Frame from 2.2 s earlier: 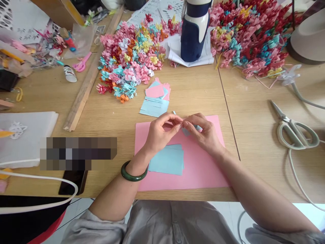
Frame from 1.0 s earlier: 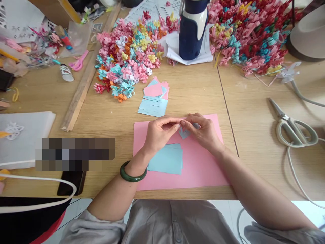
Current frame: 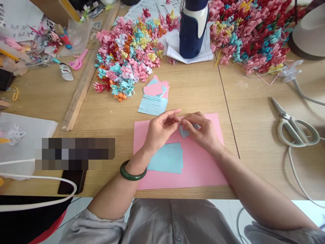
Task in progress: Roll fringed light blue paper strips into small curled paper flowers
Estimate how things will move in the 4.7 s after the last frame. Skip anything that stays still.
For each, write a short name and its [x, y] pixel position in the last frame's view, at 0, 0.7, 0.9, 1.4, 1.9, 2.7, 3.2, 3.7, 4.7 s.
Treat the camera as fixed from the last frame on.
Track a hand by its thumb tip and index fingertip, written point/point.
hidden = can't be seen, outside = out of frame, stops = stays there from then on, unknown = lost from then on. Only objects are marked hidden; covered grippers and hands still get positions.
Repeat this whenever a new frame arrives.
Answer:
fringed light blue paper strip: [187, 129] [189, 127] [188, 126] [186, 127] [184, 126] [184, 126] [182, 124] [186, 126] [187, 121]
left hand: [182, 124]/[182, 111] [179, 118]/[182, 122] [180, 118]/[180, 129] [181, 120]/[179, 125] [181, 123]/[180, 123] [182, 118]/[178, 130] [180, 120]/[178, 124] [186, 123]/[183, 123] [174, 113]/[177, 118]
right hand: [181, 121]/[181, 129] [183, 119]/[183, 122] [184, 121]/[184, 122] [184, 121]/[180, 121] [182, 120]/[180, 126] [182, 121]/[180, 123] [183, 120]/[178, 122] [183, 120]/[179, 123] [190, 123]/[187, 130]

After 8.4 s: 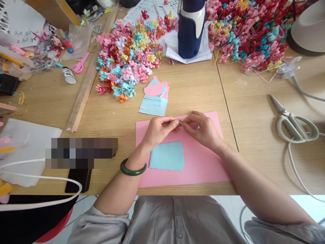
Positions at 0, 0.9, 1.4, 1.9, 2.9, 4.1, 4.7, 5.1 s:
left hand: [180, 121]/[183, 123] [179, 117]/[183, 119] [181, 120]/[184, 122] [180, 119]/[183, 121] [182, 121]/[183, 122] [181, 122]/[181, 123] [180, 122]/[179, 125] [181, 126]/[176, 127]
right hand: [183, 123]/[185, 128] [184, 122]/[185, 127] [184, 123]/[185, 128] [184, 122]/[185, 127] [184, 123]/[185, 128] [183, 123]/[183, 127] [184, 123]/[181, 126] [183, 125]/[178, 128]

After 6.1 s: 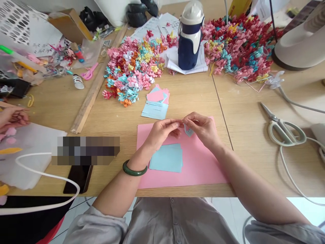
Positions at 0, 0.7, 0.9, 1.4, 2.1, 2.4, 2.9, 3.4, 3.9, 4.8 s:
left hand: [181, 124]/[183, 122] [183, 124]/[185, 127] [182, 122]/[183, 127] [182, 123]/[182, 123] [182, 126]/[182, 123] [181, 124]/[182, 123] [180, 125]/[178, 114] [180, 124]/[179, 111] [181, 124]/[178, 112] [182, 122]/[183, 126]

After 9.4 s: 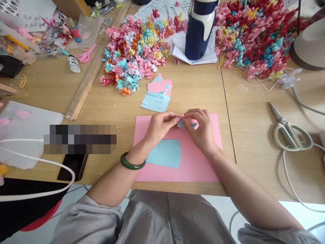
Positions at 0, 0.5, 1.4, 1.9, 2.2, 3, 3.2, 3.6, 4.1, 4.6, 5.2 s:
fringed light blue paper strip: [186, 124] [187, 124] [188, 124] [187, 123] [186, 121] [183, 120] [180, 121] [185, 117] [181, 114] [184, 116] [182, 119]
left hand: [182, 118]/[183, 116] [183, 119]/[184, 117] [183, 118]/[183, 119] [182, 119]/[182, 117] [179, 117]/[179, 117] [178, 112]/[174, 102] [179, 112]/[175, 103] [179, 117]/[187, 110] [180, 112]/[177, 112] [183, 116]/[181, 125] [185, 117]/[183, 125]
right hand: [184, 119]/[183, 120] [184, 119]/[183, 120] [186, 118]/[184, 120] [188, 117]/[183, 119] [190, 116]/[185, 114] [189, 110]/[185, 112] [179, 121]/[181, 113] [186, 114]/[187, 109] [190, 112]/[184, 118] [187, 113]/[185, 120] [184, 115]/[183, 122]

